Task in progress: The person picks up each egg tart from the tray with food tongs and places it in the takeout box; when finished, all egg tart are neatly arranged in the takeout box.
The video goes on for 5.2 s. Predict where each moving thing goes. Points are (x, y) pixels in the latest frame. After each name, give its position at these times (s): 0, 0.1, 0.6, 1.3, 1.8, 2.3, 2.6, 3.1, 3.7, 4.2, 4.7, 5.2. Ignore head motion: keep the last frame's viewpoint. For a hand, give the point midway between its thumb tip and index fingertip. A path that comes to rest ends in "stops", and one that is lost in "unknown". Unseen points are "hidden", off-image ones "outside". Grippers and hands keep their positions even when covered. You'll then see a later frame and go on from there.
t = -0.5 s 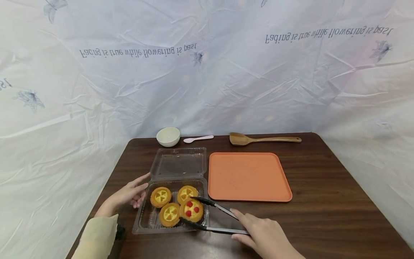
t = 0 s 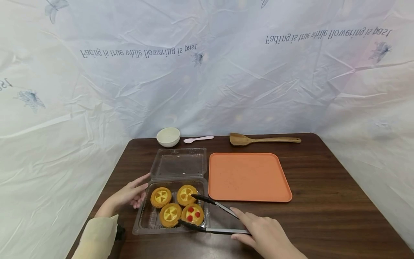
black-tipped metal tongs: (223, 231) (224, 231) (227, 230) (269, 196) (296, 188) (311, 188) (312, 188) (311, 185) (308, 188) (308, 193) (309, 199) (308, 198)
right hand: (233, 225) (233, 225) (241, 223) (285, 197) (313, 191) (331, 190) (332, 193) (331, 191) (327, 192) (326, 201) (325, 210) unknown

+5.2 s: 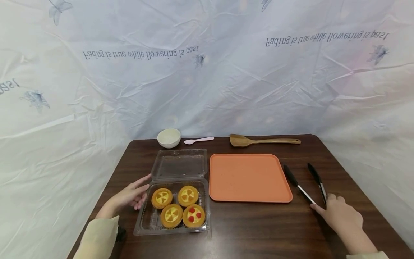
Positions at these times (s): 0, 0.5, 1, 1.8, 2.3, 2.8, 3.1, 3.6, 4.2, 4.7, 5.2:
clear plastic takeout box: (176, 194) (176, 194) (176, 194) (176, 194) (176, 194) (176, 194) (176, 193) (176, 191) (176, 188) (174, 197) (174, 203)

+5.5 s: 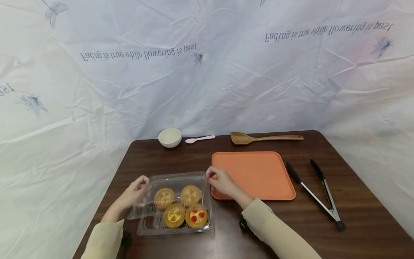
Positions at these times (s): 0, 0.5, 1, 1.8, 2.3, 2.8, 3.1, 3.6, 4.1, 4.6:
left hand: (150, 187) (149, 188) (147, 188) (138, 228) (141, 227) (142, 227) (142, 227) (140, 235) (142, 238) (141, 239)
right hand: (208, 180) (208, 183) (208, 186) (207, 188) (210, 190) (213, 220) (213, 230) (213, 232) (212, 235) (213, 236)

